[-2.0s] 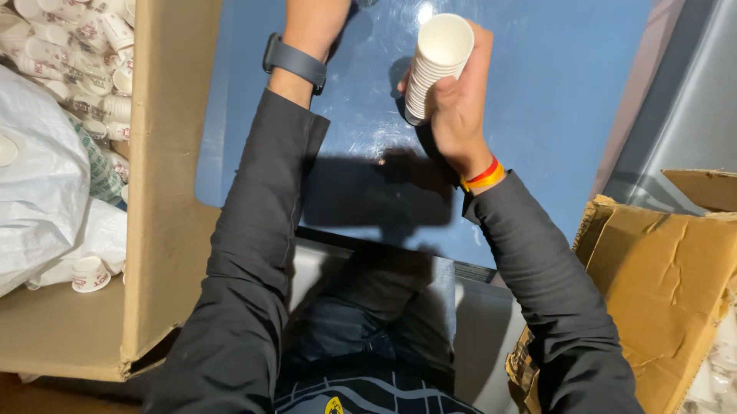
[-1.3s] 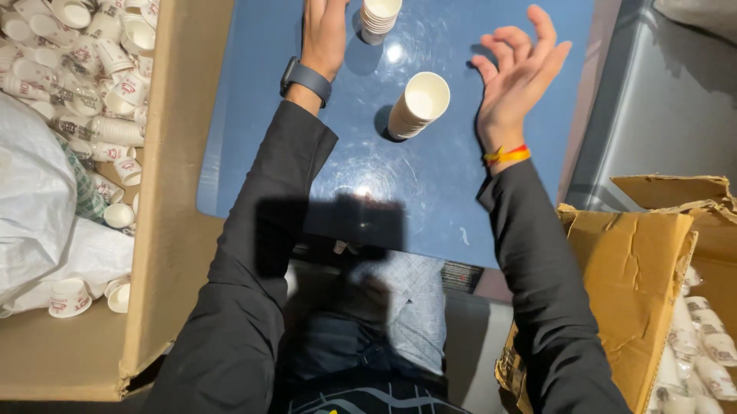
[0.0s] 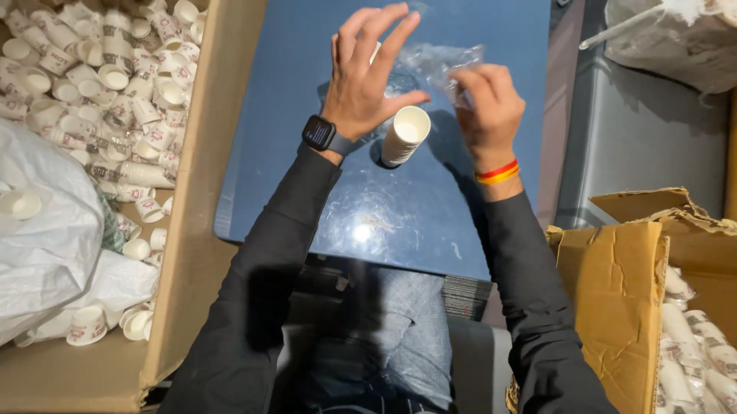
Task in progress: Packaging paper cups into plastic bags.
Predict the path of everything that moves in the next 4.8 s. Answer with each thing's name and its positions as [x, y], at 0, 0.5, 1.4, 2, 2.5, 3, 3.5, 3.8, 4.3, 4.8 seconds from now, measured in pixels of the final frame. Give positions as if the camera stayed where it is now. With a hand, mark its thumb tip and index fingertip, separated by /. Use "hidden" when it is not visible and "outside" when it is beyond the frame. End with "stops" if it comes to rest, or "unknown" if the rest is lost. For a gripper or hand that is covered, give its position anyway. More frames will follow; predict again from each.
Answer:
tall stack of paper cups: [404, 136] [404, 136] [389, 118] [505, 68] [485, 74] [447, 80] [444, 91] [434, 95] [425, 105] [426, 100]
clear plastic bag: [435, 67] [421, 77] [395, 48] [395, 142] [398, 145] [397, 152] [411, 154] [421, 148] [401, 149] [415, 141]
left hand: [427, 92]/[413, 18] [415, 76]/[425, 45] [411, 65]/[394, 39] [431, 143]/[451, 95] [433, 104]/[452, 102] [434, 98]/[454, 100] [432, 93]/[452, 123] [427, 87]/[451, 108] [414, 71]/[446, 75] [426, 89]/[430, 58]
right hand: [462, 85]/[461, 71] [441, 89]/[425, 70] [384, 155]/[395, 106] [500, 83]/[576, 58] [471, 90]/[542, 54] [474, 88]/[488, 59] [467, 87]/[482, 58] [459, 93]/[460, 68] [449, 95]/[456, 84] [445, 91]/[450, 90]

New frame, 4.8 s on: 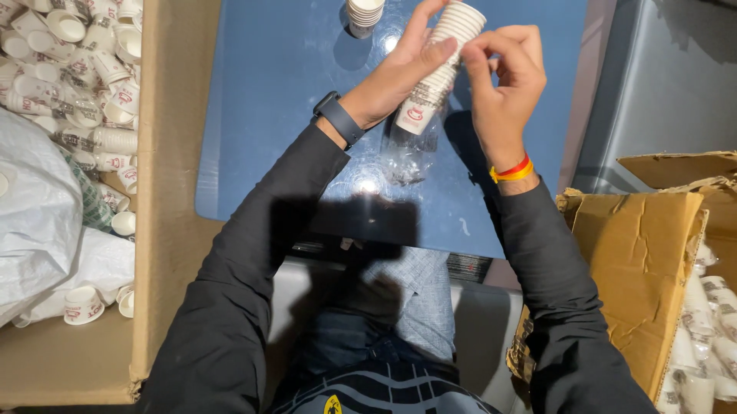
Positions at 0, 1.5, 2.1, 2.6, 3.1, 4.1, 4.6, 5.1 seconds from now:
tall stack of paper cups: [439, 69] [476, 53] [454, 76] [446, 58] [446, 59] [447, 67] [420, 109] [405, 125]
clear plastic bag: [423, 113] [442, 94] [426, 113] [426, 93] [428, 91] [428, 88] [411, 116] [400, 129]
left hand: [440, 45]/outside [466, 89]/[469, 22] [470, 93]/[478, 68] [455, 83]/[453, 6] [454, 90]/outside [443, 59]/[444, 2] [454, 69]/[462, 90] [442, 67]/[459, 80]
right hand: [464, 48]/[471, 46] [486, 55]/outside [503, 58]/[482, 25] [470, 54]/[475, 37] [490, 45]/[487, 43] [467, 61]/[513, 3] [470, 68]/[463, 86] [480, 55]/[480, 48]

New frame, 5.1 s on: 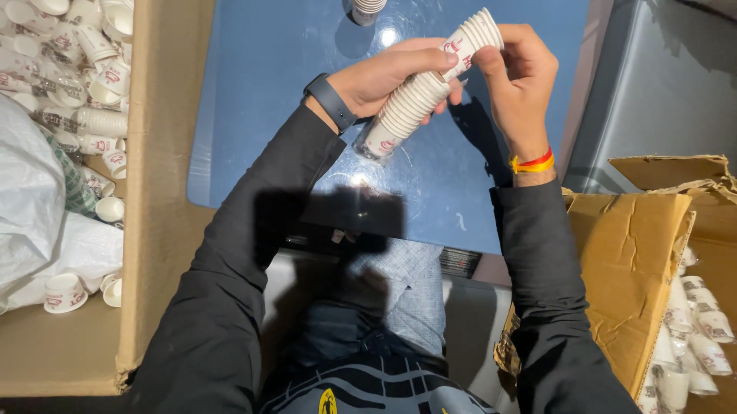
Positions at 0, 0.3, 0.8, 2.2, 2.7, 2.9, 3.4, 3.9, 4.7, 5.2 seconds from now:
tall stack of paper cups: [404, 115] [401, 109] [412, 100] [429, 57] [436, 57] [435, 50] [398, 118] [423, 105] [429, 118] [465, 137]
clear plastic bag: [400, 120] [398, 114] [408, 105] [432, 59] [439, 57] [440, 50] [399, 117] [425, 102] [428, 115] [464, 130]
short stack of paper cups: [472, 41] [470, 50] [478, 59] [468, 47] stops
left hand: [445, 56]/[460, 71] [438, 31]/[477, 21] [416, 63]/outside [436, 37]/[461, 9] [445, 80]/[453, 7] [453, 77]/[463, 4] [447, 48]/[452, 50] [448, 53]/[453, 48] [441, 55]/[439, 55] [447, 87]/[455, 89]
right hand: [483, 46]/[483, 39] [468, 63]/[475, 51] [457, 79]/[479, 66] [470, 54]/[489, 41] [452, 70]/[465, 60] [470, 52]/[477, 38] [429, 102]/[434, 97] [465, 60]/[464, 54] [471, 71]/[473, 67] [495, 61]/[502, 49]

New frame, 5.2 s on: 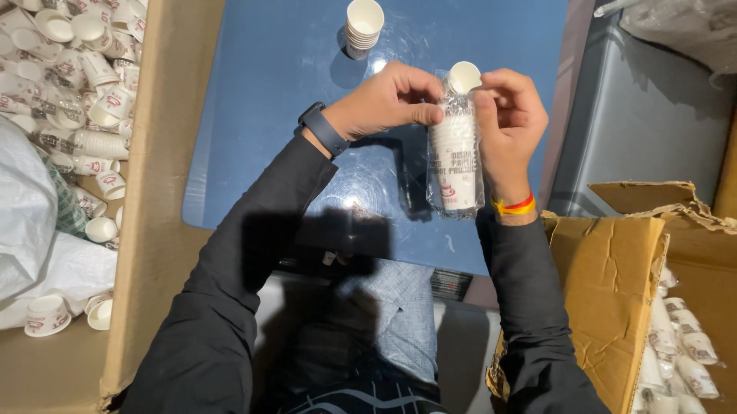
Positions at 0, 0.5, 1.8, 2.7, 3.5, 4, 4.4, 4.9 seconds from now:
tall stack of paper cups: [456, 159] [420, 187] [398, 123] [394, 127] [403, 123] [392, 129] [383, 147] [380, 145]
clear plastic bag: [455, 152] [421, 184] [401, 122] [398, 126] [408, 122] [405, 125] [397, 142] [402, 139]
left hand: [439, 113]/[446, 115] [427, 150]/[429, 139] [434, 136]/[442, 116] [435, 144]/[447, 109] [430, 150]/[457, 92] [420, 145]/[439, 127] [404, 154]/[419, 165] [424, 149]/[426, 154]
right hand: [482, 91]/[488, 81] [462, 148]/[470, 122] [441, 125]/[441, 119] [444, 117]/[458, 100] [440, 126]/[461, 126] [456, 122]/[467, 109] [465, 145]/[477, 135] [429, 156]/[441, 137]

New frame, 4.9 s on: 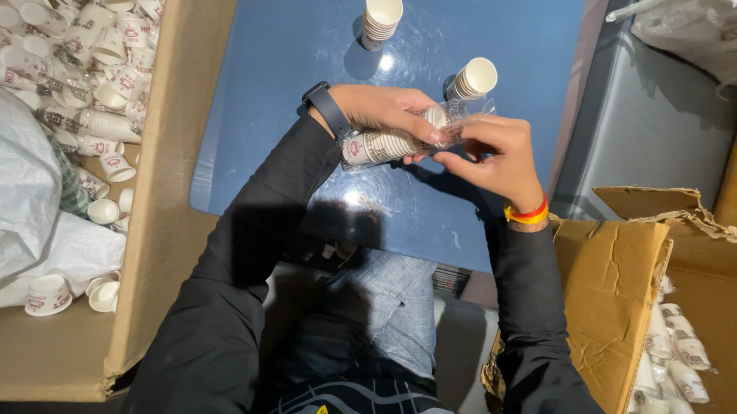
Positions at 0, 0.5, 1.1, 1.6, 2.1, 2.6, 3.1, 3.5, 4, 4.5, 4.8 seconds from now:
tall stack of paper cups: [391, 140] [395, 139] [398, 140] [395, 141] [398, 142] [406, 141] [405, 147] [420, 134] [448, 154] [444, 150] [438, 140]
clear plastic bag: [415, 135] [412, 130] [416, 126] [414, 130] [413, 132] [412, 136] [408, 145] [420, 134] [448, 152] [445, 147] [440, 139]
short stack of paper cups: [472, 80] [472, 80] [552, 68] [485, 95] [466, 93] [455, 99] hidden hidden hidden hidden hidden
left hand: [436, 145]/[437, 151] [445, 139]/[458, 131] [451, 132]/[472, 107] [453, 118]/[469, 114] [451, 117]/[467, 112] [455, 118]/[468, 117] [451, 117]/[478, 113] [451, 78]/[469, 82] [450, 77]/[459, 108] [447, 86]/[449, 84] [449, 88]/[444, 95]
right hand: [440, 153]/[454, 134] [475, 120]/[489, 99] [529, 77]/[591, 41] [469, 125]/[505, 65] [473, 108]/[467, 101] [467, 116]/[452, 121] [437, 133]/[440, 119] [459, 111]/[471, 93] [481, 94]/[485, 96] [489, 92]/[491, 93] [476, 101]/[484, 90]

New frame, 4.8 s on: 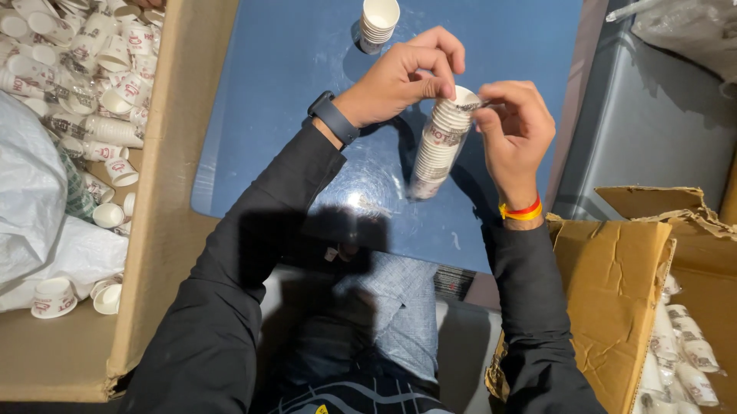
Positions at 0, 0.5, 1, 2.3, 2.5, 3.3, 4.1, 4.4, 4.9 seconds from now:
tall stack of paper cups: [441, 144] [390, 139] [411, 129] [423, 128] [410, 135] [409, 128] [404, 135] [407, 125] [411, 127]
clear plastic bag: [442, 143] [392, 139] [414, 128] [431, 124] [417, 132] [431, 121] [426, 132] [430, 115] [425, 116]
left hand: [451, 91]/[446, 99] [454, 76]/[456, 73] [460, 93]/[476, 87] [448, 70]/[464, 94] [458, 92]/[461, 128] [454, 87]/[459, 121] [451, 101]/[462, 123] [448, 87]/[470, 102] [468, 105]/[488, 50]
right hand: [478, 104]/[486, 93] [452, 119]/[459, 117] [490, 97]/[496, 97] [490, 98]/[497, 97] [461, 118]/[476, 109] [454, 131]/[496, 79] [469, 117]/[476, 92] [533, 82]/[539, 51] [500, 79]/[498, 68]

